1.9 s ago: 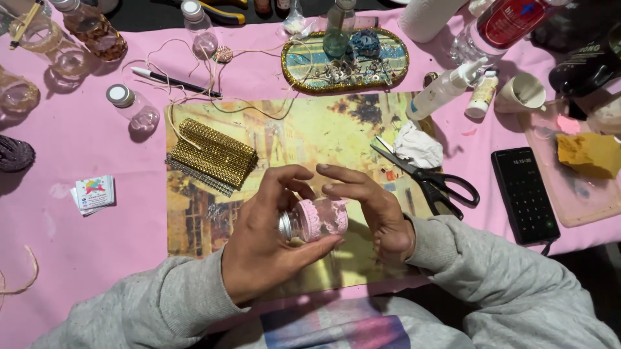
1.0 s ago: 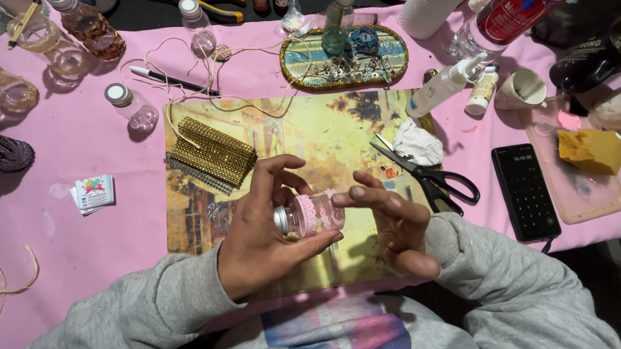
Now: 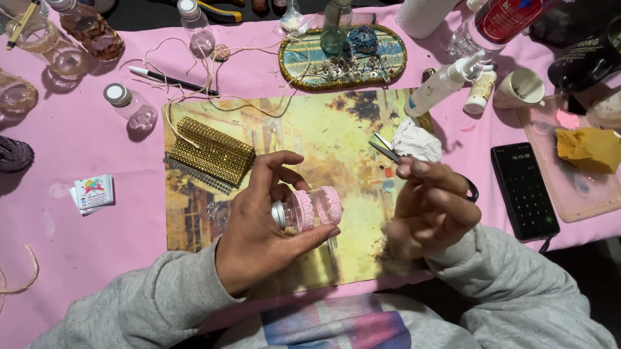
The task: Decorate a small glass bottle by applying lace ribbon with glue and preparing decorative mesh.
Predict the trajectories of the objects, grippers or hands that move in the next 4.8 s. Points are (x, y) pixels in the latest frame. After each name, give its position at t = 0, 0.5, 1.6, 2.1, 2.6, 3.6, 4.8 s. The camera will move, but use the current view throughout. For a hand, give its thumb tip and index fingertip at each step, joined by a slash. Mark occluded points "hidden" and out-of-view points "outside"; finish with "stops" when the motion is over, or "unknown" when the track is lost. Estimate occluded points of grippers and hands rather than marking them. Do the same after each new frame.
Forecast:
small glass bottle with pink lace and silver cap: (308, 209) (303, 189) (277, 120) stops
black-handled scissors: (392, 155) (392, 155) (392, 155) (392, 155) (392, 155) (392, 155) (421, 177)
left hand: (331, 227)/(295, 157) (315, 214)/(299, 144) (272, 167)/(251, 182) (282, 205)/(288, 202) (344, 266)/(348, 235) (290, 198)/(257, 121) (189, 134)/(174, 123)
right hand: (404, 229)/(435, 191) (394, 171)/(391, 192) (356, 146)/(356, 165) (361, 142)/(367, 157) (372, 205)/(354, 187) (385, 271)/(369, 209) (427, 204)/(436, 185)

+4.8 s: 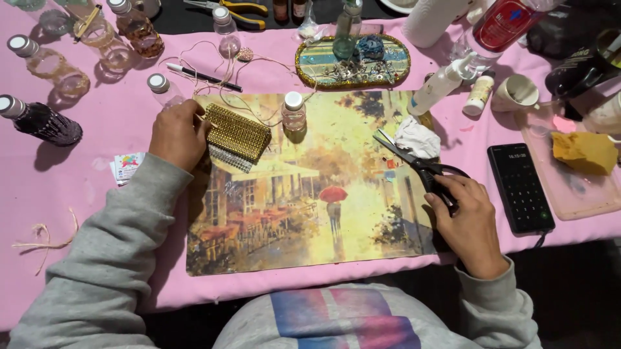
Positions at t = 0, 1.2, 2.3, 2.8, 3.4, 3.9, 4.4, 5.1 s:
gold rhinestone mesh sheet: (236, 136) (275, 201) (252, 191) (229, 134) (233, 127) (237, 133) (230, 128) (240, 135)
black-handled scissors: (423, 169) (436, 160) (328, 120) (326, 151) (323, 189) stops
left hand: (212, 123)/(200, 112) (264, 172)/(257, 152) (266, 210)/(277, 193) (268, 168)/(262, 143) (270, 176)/(273, 164) (275, 178)/(278, 167) (268, 173)/(273, 162) (277, 180)/(285, 172)
right hand: (429, 196)/(438, 177) (429, 186)/(421, 162) (340, 143)/(314, 134) (327, 193)/(316, 160) (329, 227)/(312, 193) (323, 229)/(313, 193) stops

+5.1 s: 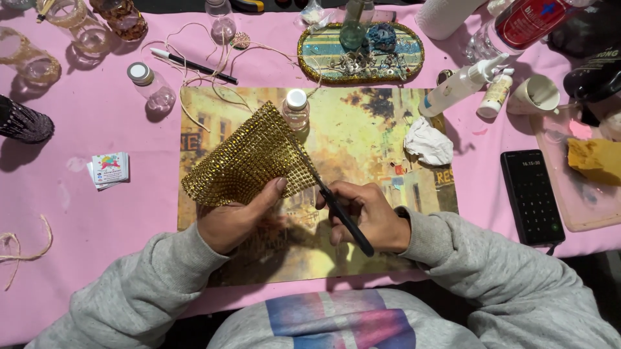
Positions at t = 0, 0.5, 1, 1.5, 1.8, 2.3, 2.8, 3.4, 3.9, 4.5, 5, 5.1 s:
gold rhinestone mesh sheet: (249, 160) (258, 169) (256, 168) (270, 176) (261, 171) (268, 178) (277, 182) (263, 190) (262, 169) (264, 169) (274, 176) (275, 177)
left hand: (279, 189)/(288, 179) (284, 195)/(290, 186) (285, 196)/(291, 183) (293, 206)/(297, 192) (291, 206)/(299, 193) (286, 211)/(301, 198) (302, 216)/(306, 201) (286, 235)/(296, 211) (279, 187)/(275, 164) (284, 193)/(285, 181) (294, 197)/(295, 185) (294, 198)/(296, 186)

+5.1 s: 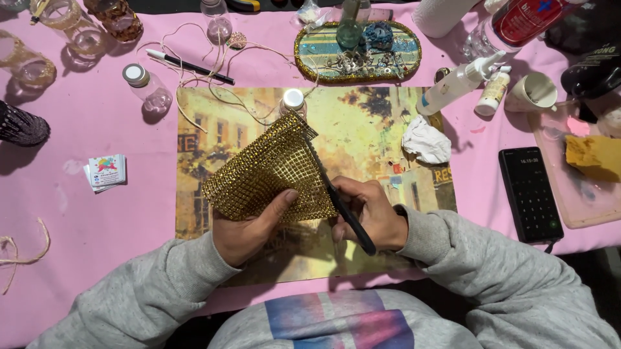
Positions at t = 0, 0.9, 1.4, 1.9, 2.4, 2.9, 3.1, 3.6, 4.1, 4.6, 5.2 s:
gold rhinestone mesh sheet: (272, 175) (272, 175) (256, 177) (262, 176) (257, 171) (264, 176) (265, 178) (271, 182) (256, 174) (253, 168) (268, 175)
left hand: (291, 197)/(293, 185) (292, 197)/(291, 187) (219, 198)/(257, 168) (268, 189)/(268, 166) (265, 190)/(265, 172) (272, 193)/(273, 176) (274, 195)/(275, 181) (277, 206)/(277, 192) (261, 190)/(259, 168) (264, 196)/(260, 172) (275, 202)/(274, 179)

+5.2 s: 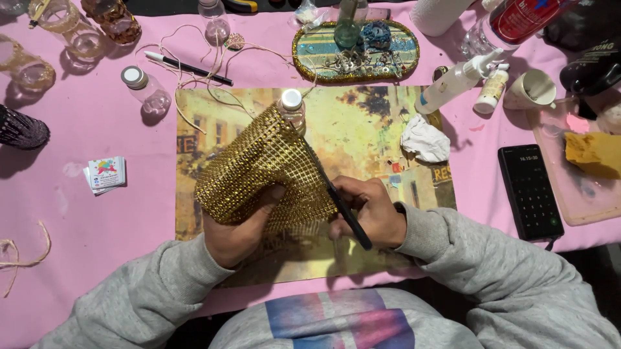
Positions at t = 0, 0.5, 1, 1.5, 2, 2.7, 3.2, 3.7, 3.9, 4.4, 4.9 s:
gold rhinestone mesh sheet: (267, 174) (270, 175) (279, 181) (262, 166) (270, 176) (272, 176) (273, 179) (276, 182) (274, 181) (276, 183) (283, 187)
left hand: (274, 201)/(273, 178) (282, 204)/(282, 183) (262, 187)/(255, 147) (239, 174)/(251, 158) (258, 181)/(263, 169) (253, 176)/(272, 164) (260, 181)/(270, 168) (264, 184)/(271, 171) (260, 185)/(270, 171) (264, 185)/(274, 172) (270, 188)/(281, 174)

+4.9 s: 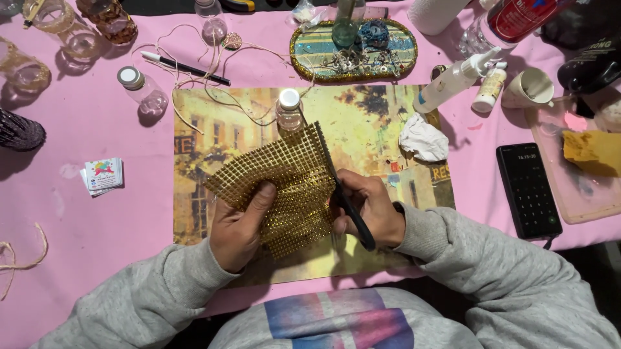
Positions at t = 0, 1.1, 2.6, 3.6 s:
gold rhinestone mesh sheet: (281, 188) (286, 193) (291, 198) (191, 176)
black-handled scissors: (338, 188) (339, 185) (343, 178) (405, 133)
left hand: (269, 189)/(279, 175) (274, 186)/(284, 172) (281, 192)/(293, 187) (176, 177)/(177, 163)
right hand: (338, 229)/(330, 201) (333, 225)/(321, 190) (339, 223)/(324, 186) (367, 160)/(381, 116)

